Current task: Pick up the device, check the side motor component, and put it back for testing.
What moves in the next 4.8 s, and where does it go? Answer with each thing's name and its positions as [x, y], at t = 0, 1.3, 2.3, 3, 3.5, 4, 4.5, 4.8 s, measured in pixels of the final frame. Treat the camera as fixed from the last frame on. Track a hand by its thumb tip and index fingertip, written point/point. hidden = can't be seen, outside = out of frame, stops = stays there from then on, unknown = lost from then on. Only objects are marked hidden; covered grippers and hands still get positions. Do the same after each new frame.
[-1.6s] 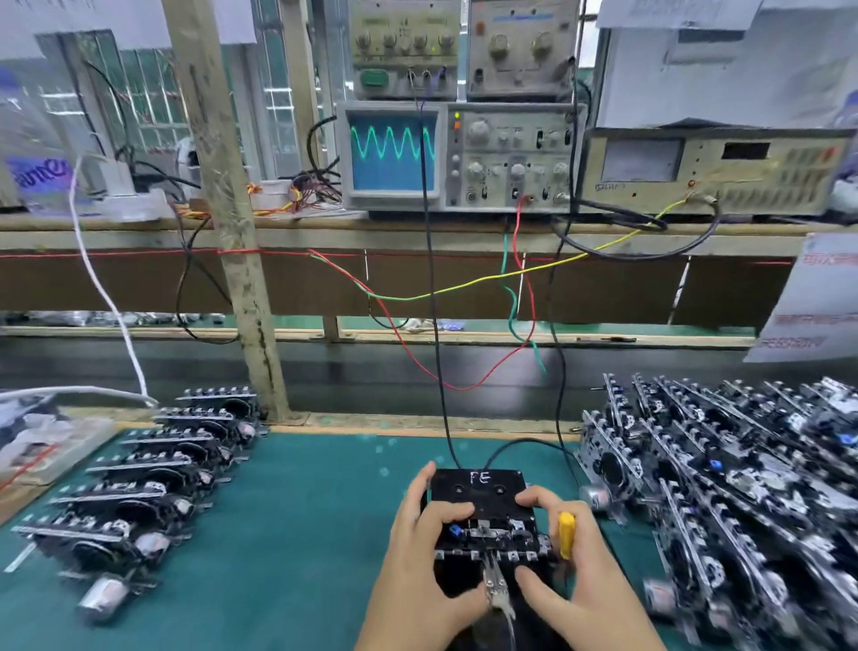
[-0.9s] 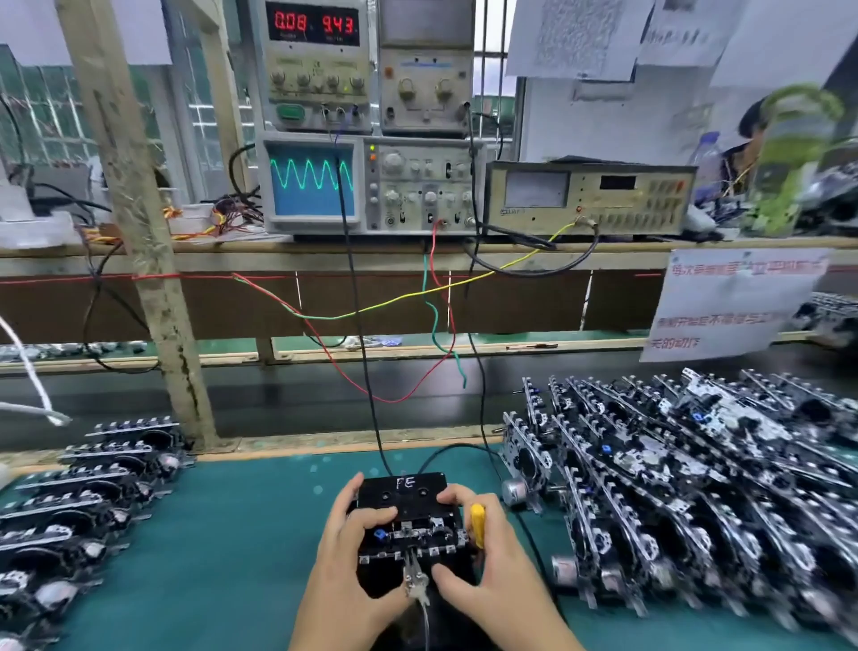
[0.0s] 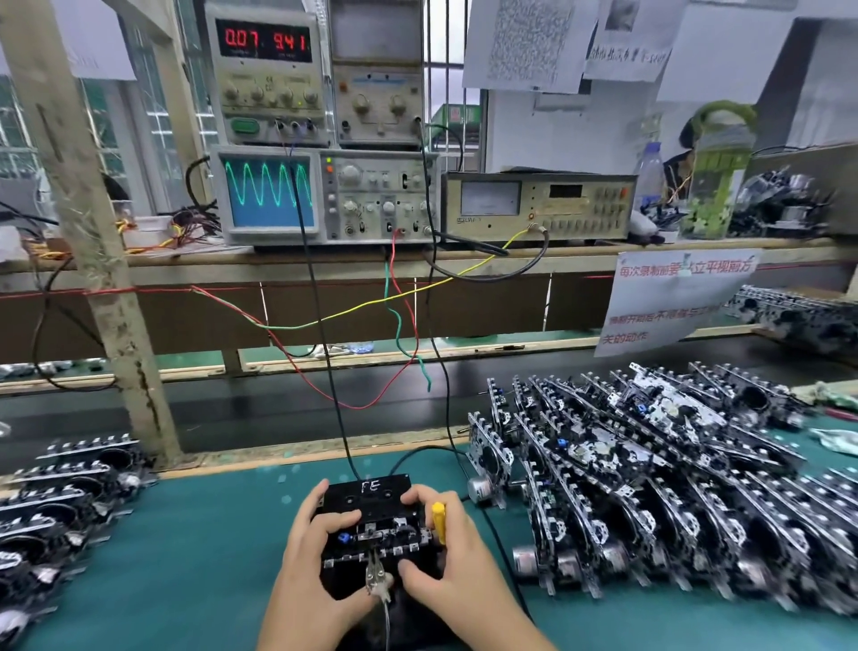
yellow-handled screwdriver: [438, 525] [442, 527] [503, 483] [450, 479] [440, 491] [452, 482] [442, 476] [449, 475]
metal cassette mechanism with motor: [377, 541] [374, 540] [382, 539] [300, 534] [291, 541] [296, 545] [293, 552] [300, 547]
black cassette tape marked FE: [367, 499] [369, 498] [392, 502] hidden hidden hidden hidden hidden
metal test connector with black cable: [377, 577] [377, 576] [381, 649] stops
left hand: [392, 598]/[369, 520] [392, 596]/[368, 519] [420, 567]/[413, 457] [264, 481]/[331, 475] [251, 493]/[317, 477] [278, 513]/[311, 469] [267, 507]/[318, 493] [278, 497]/[323, 480]
right hand: [402, 565]/[407, 499] [405, 561]/[405, 502] [481, 478]/[480, 485] [428, 469]/[421, 474] [417, 480]/[412, 482] [425, 470]/[419, 486] [411, 472]/[416, 483] [418, 473]/[427, 461]

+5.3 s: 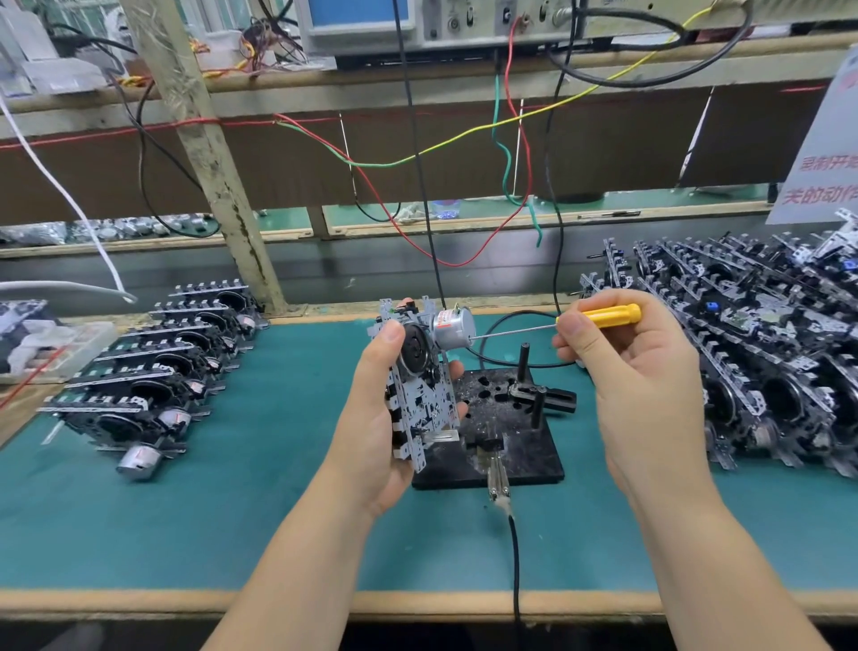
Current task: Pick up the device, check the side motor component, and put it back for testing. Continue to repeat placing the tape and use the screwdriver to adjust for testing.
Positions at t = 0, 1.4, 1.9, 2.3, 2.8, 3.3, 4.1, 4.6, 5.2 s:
yellow-handled screwdriver: [599, 318] [593, 346] [553, 327] [547, 330] [552, 326] [542, 323] [543, 368] [548, 379] [543, 388]
metal cassette mechanism with motor: [420, 380] [495, 384] [481, 378] [476, 382] [483, 382] stops
black cassette tape marked FE: hidden [508, 351] [479, 343] [473, 348] stops
metal test connector with black cable: [497, 479] [497, 479] [497, 479] [497, 479] [497, 479] [497, 479] [498, 452] [493, 427] [494, 422]
left hand: [398, 330]/[437, 324] [532, 410]/[522, 312] [453, 416]/[448, 297] [436, 418]/[426, 308] [443, 416]/[431, 303] [437, 423]/[429, 324] [497, 440]/[482, 366] [497, 435]/[483, 371] [499, 429]/[479, 365]
right hand: [568, 313]/[578, 309] [556, 369]/[547, 341] [530, 402]/[555, 347] [526, 405]/[547, 351] [531, 402]/[554, 347] [528, 410]/[542, 346] [525, 412]/[505, 367] [515, 417]/[505, 364] [517, 420]/[498, 356]

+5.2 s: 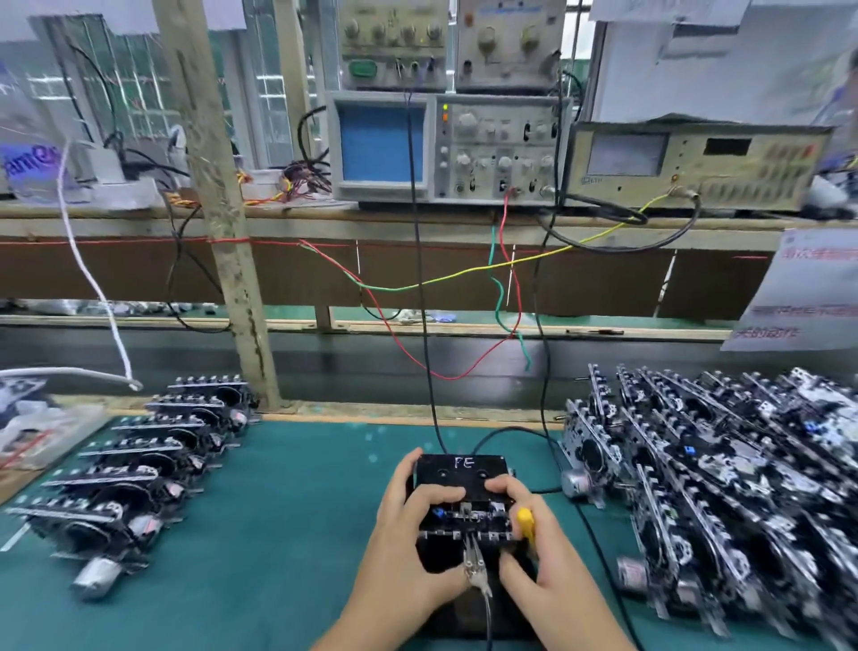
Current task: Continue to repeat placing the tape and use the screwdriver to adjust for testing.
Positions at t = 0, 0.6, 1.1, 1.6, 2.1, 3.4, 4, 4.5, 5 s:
yellow-handled screwdriver: [527, 526] [524, 527] [526, 528] [545, 512] [529, 461] [538, 522] [540, 519] [537, 523] [559, 479]
metal test connector with black cable: [476, 564] [475, 563] [476, 562] [477, 634] [477, 634] [477, 563] stops
left hand: [482, 570]/[465, 496] [482, 568]/[467, 494] [475, 574]/[466, 496] [462, 591]/[465, 495] [416, 549]/[422, 436] [477, 565]/[468, 495] [482, 565]/[471, 500] [480, 565]/[468, 493] [487, 569]/[471, 498]
right hand: [500, 559]/[484, 488] [497, 558]/[480, 507] [497, 558]/[486, 517] [510, 553]/[508, 520] [512, 547]/[528, 483] [501, 558]/[502, 510] [494, 560]/[498, 511] [498, 557]/[497, 492] [542, 482]/[529, 492]

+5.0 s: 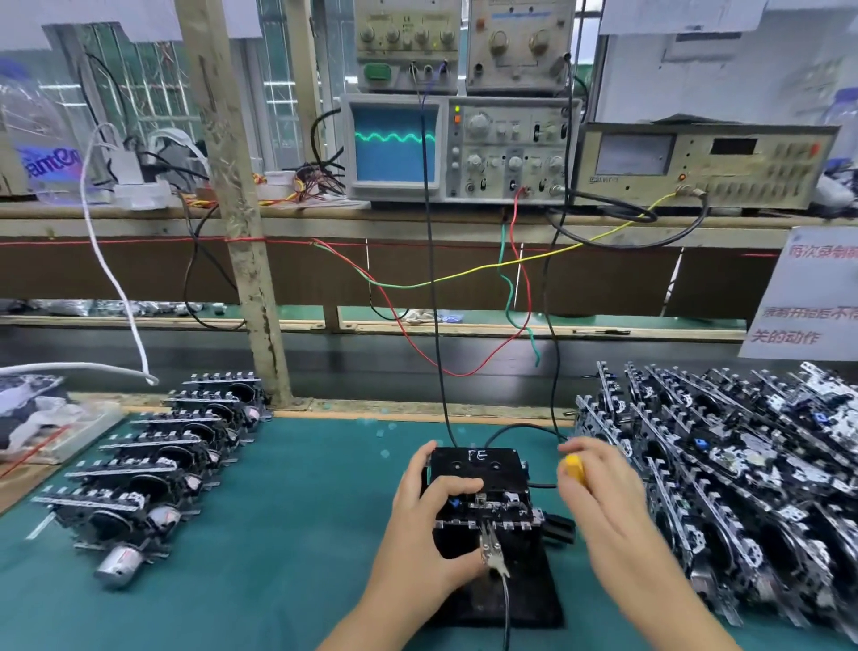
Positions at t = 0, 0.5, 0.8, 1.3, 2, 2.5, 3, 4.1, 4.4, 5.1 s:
yellow-handled screwdriver: [574, 468] [532, 428] [538, 418] [506, 425] [507, 425] [493, 422] [506, 419] [489, 414] [497, 410] [483, 412]
left hand: [503, 558]/[486, 488] [494, 553]/[485, 484] [498, 549]/[483, 484] [487, 555]/[486, 487] [489, 556]/[485, 488] [488, 556]/[482, 487] [487, 558]/[485, 489] [486, 556]/[484, 489] [488, 558]/[486, 489] [496, 555]/[485, 487]
right hand: [557, 471]/[544, 482] [513, 430]/[500, 431] [507, 431]/[514, 429] [483, 443]/[491, 440] [483, 441]/[491, 441] [467, 444]/[483, 414] [481, 434]/[506, 422] [473, 424]/[472, 395] [482, 420]/[486, 403] [467, 425]/[469, 415]

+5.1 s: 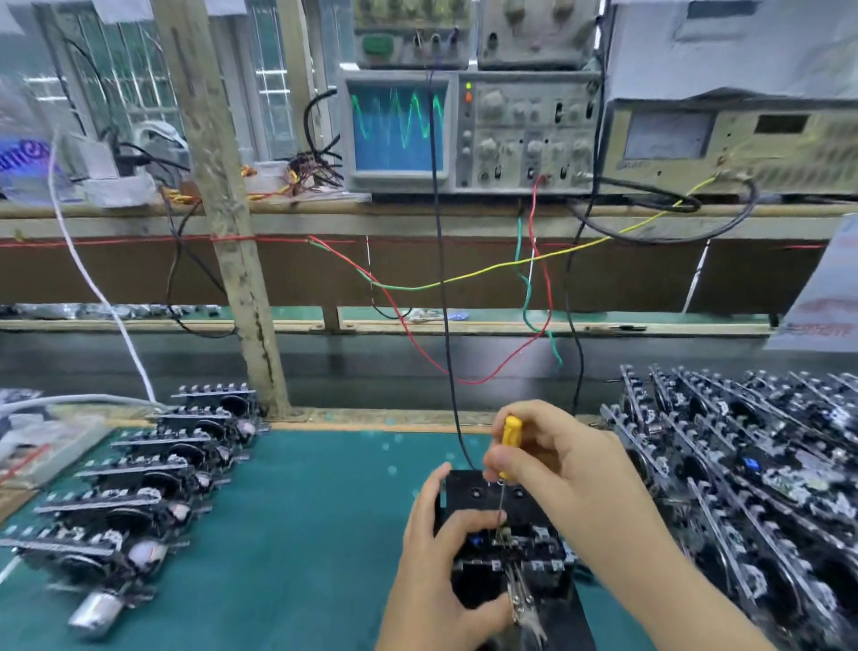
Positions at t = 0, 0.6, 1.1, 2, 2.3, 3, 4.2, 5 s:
yellow-handled screwdriver: [509, 440] [575, 511] [590, 547] [600, 555] [600, 554] [598, 554] [593, 545] [594, 560]
metal cassette mechanism with motor: [507, 548] [510, 548] [529, 561] [532, 565] [529, 563] [527, 562] [533, 559] [541, 556]
black cassette tape marked FE: [493, 497] [500, 497] [508, 504] [510, 503] [506, 501] [506, 502] [510, 501] [499, 452]
metal test connector with black cable: [523, 607] [515, 596] [518, 602] [518, 599] [516, 596] [514, 595] [517, 596] outside
left hand: [525, 601]/[511, 523] [514, 602]/[511, 527] [516, 614]/[510, 525] [529, 621]/[512, 524] [523, 607]/[513, 527] [519, 600]/[508, 521] [521, 610]/[516, 528] [522, 476]/[491, 439]
right hand: [490, 454]/[494, 445] [549, 508]/[542, 515] [540, 578]/[545, 511] [546, 577]/[561, 530] [544, 576]/[558, 524] [542, 570]/[553, 515] [540, 569]/[556, 524] [545, 593]/[562, 506]

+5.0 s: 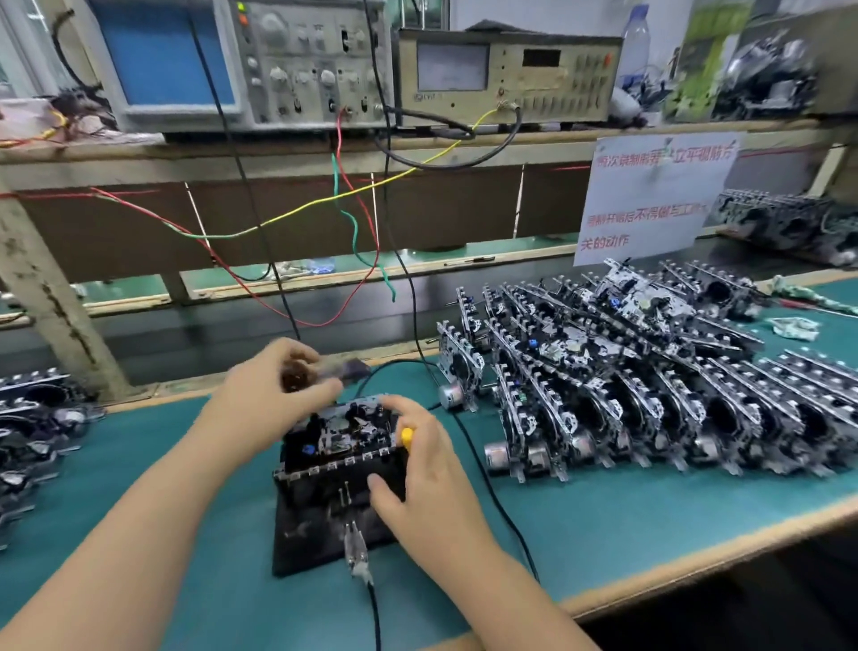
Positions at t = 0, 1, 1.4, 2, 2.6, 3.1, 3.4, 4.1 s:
yellow-handled screwdriver: [408, 439] [606, 352] [700, 423] [526, 433] [497, 404] [54, 518] [61, 598] [309, 377]
metal cassette mechanism with motor: [342, 440] [535, 401] [644, 476] [620, 481] hidden hidden hidden hidden
black cassette tape marked FE: [322, 372] [232, 475] [232, 475] [232, 475] [232, 475] [232, 475] [232, 475] hidden
metal cassette mechanism with motor: hidden hidden hidden hidden outside outside outside [253, 433]
left hand: [347, 388]/[320, 364] [519, 413]/[499, 366] [667, 532]/[592, 446] [511, 515]/[498, 447] [12, 512]/outside outside outside [263, 525]/[205, 366]
right hand: [372, 476]/[378, 403] [536, 392]/[590, 360] [660, 453]/[689, 438] [496, 442]/[500, 424] [460, 411]/[446, 401] [19, 521]/[2, 560] outside/[1, 615] [289, 483]/[314, 403]

